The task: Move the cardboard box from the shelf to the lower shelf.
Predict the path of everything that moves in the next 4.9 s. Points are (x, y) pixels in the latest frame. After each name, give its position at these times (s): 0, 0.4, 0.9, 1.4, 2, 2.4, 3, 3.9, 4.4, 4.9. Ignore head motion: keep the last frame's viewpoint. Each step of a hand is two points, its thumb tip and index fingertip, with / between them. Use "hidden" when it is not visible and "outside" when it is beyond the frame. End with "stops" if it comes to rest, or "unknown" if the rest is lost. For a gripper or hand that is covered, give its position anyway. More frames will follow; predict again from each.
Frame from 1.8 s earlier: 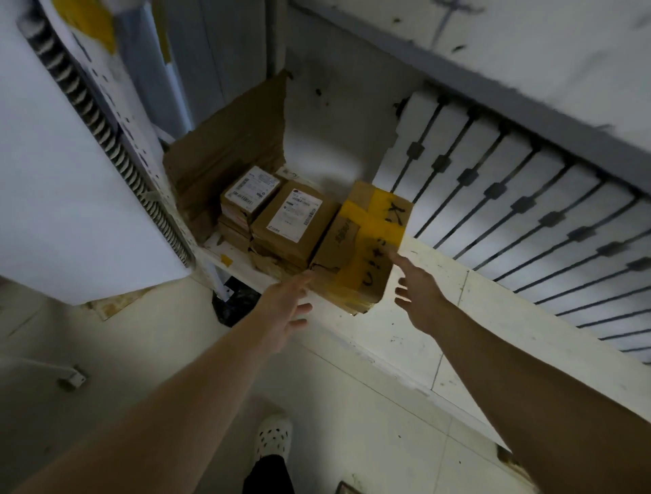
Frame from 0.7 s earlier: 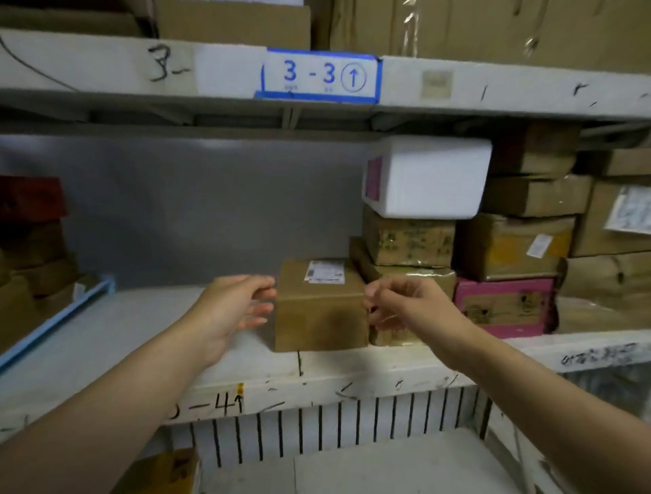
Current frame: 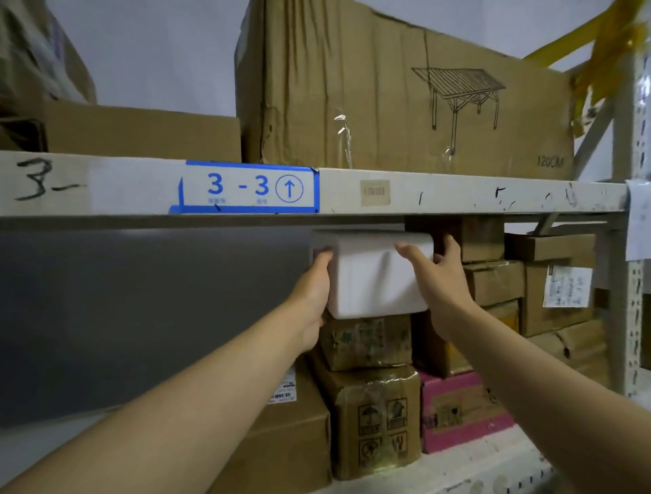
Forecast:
white foam box with pink label: (372, 273) (341, 276) (217, 312) (69, 396) (83, 431) (62, 474) (106, 454) (136, 434) outside hidden
cardboard box with green leaf print: (366, 341) (366, 341) (366, 341) (366, 341) (366, 341) (366, 341) (344, 335) (290, 316) (146, 433) hidden
left hand: (331, 247)/(343, 264) (289, 265)/(299, 271) (172, 293)/(213, 305) (6, 380)/(85, 374) (5, 428)/(63, 416) outside/(60, 429) (17, 455)/(101, 422) (39, 424)/(130, 396) outside unknown
right hand: (398, 242)/(445, 228) (360, 257)/(402, 231) (267, 282)/(301, 265) (197, 318)/(164, 371) (192, 351)/(131, 392) (181, 388)/(130, 424) (305, 324)/(360, 296) (295, 319)/(351, 277) (139, 451)/(233, 330) unknown

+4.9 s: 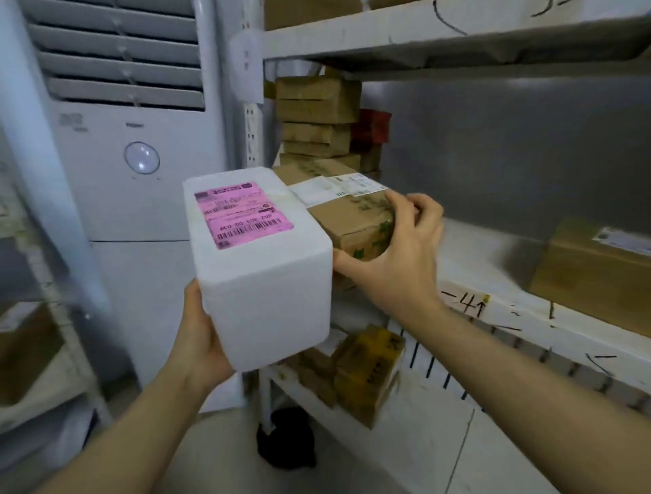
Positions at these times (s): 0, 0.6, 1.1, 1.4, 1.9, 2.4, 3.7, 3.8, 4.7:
white foam box with pink label: (260, 265) (321, 412) (414, 423) (424, 401) (413, 404) (392, 420) (425, 395) (427, 395) (411, 384)
cardboard box with green leaf print: (341, 209) (382, 379) (473, 438) (475, 430) (460, 442) (436, 425) hidden hidden (406, 447)
left hand: (223, 267)/(248, 272) (289, 396)/(299, 419) (391, 395)/(395, 448) (415, 383)/(407, 422) (401, 408)/(399, 426) (376, 423)/(372, 449) (418, 395)/(423, 410) (419, 397)/(421, 414) (395, 403)/(392, 424)
right hand: (326, 245)/(387, 189) (369, 408)/(418, 370) (457, 464)/(512, 459) (464, 448)/(511, 460) (449, 455)/(488, 468) (416, 437)/(457, 446) (441, 402)/(447, 412) (437, 415)/(442, 418) (436, 410)/(419, 415)

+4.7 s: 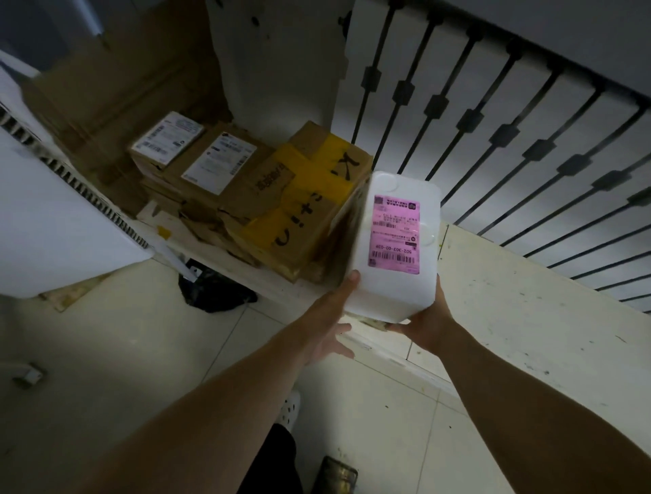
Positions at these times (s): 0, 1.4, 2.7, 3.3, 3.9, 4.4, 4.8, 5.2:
white foam box with pink label: (395, 244) (388, 196) stops
left hand: (361, 274)/(350, 287) (439, 297)/(441, 306) unknown
right hand: (422, 259)/(393, 269) (638, 268)/(543, 299) unknown

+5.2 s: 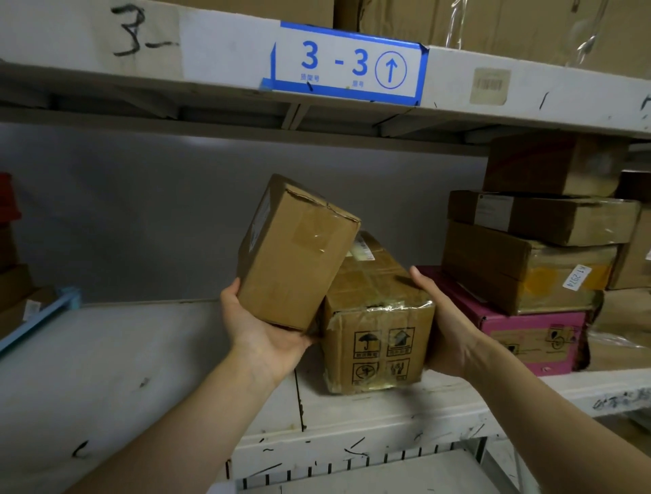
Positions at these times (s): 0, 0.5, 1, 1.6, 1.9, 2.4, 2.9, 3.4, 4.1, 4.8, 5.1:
plain cardboard box with white shipping label: (295, 253) (286, 264) outside hidden outside outside outside outside outside outside outside
taped cardboard box with handling symbols: (374, 318) (406, 305) (270, 336) outside outside outside outside outside stops
left hand: (249, 276)/(287, 268) (225, 295)/(262, 292) outside unknown
right hand: (403, 270)/(379, 302) (469, 294)/(429, 310) (351, 331)/(305, 351) outside outside outside outside outside outside outside outside

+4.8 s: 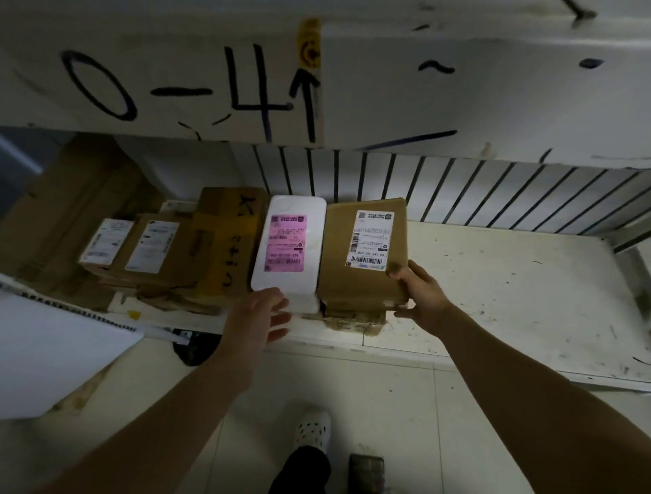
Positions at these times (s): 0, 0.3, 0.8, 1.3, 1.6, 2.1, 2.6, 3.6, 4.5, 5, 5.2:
plain cardboard box with white shipping label: (364, 255) (358, 251) (388, 292) stops
left hand: (282, 293)/(285, 295) (285, 290)/(288, 292) (325, 316)/(327, 314) unknown
right hand: (390, 274)/(398, 262) (388, 282)/(393, 264) (438, 316)/(432, 316) outside unknown

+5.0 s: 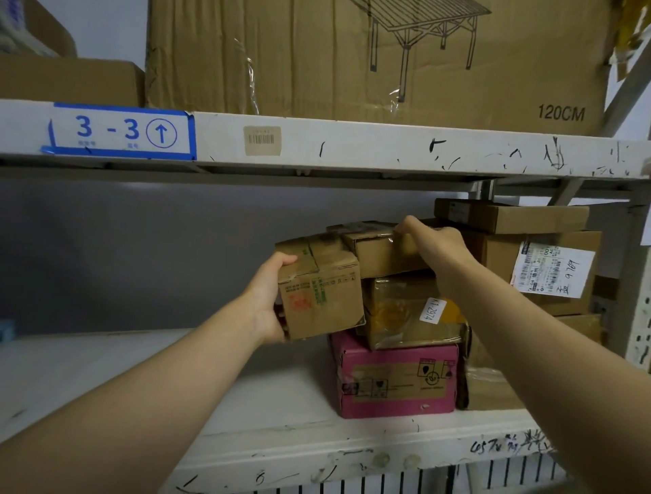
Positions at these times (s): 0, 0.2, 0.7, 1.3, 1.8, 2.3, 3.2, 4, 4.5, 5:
small cardboard box with green stripe and red stamp: (319, 287) (303, 285) (195, 322) outside outside outside outside outside outside outside
flat cardboard box with barcode sticker: (384, 247) (376, 243) (281, 279) outside outside outside outside outside stops
left hand: (304, 259)/(313, 280) (285, 261)/(298, 280) (166, 304)/(190, 311) outside outside outside outside outside outside outside
right hand: (396, 221)/(417, 230) (396, 211)/(417, 213) (305, 276)/(303, 274) (5, 466)/outside outside outside outside outside outside outside

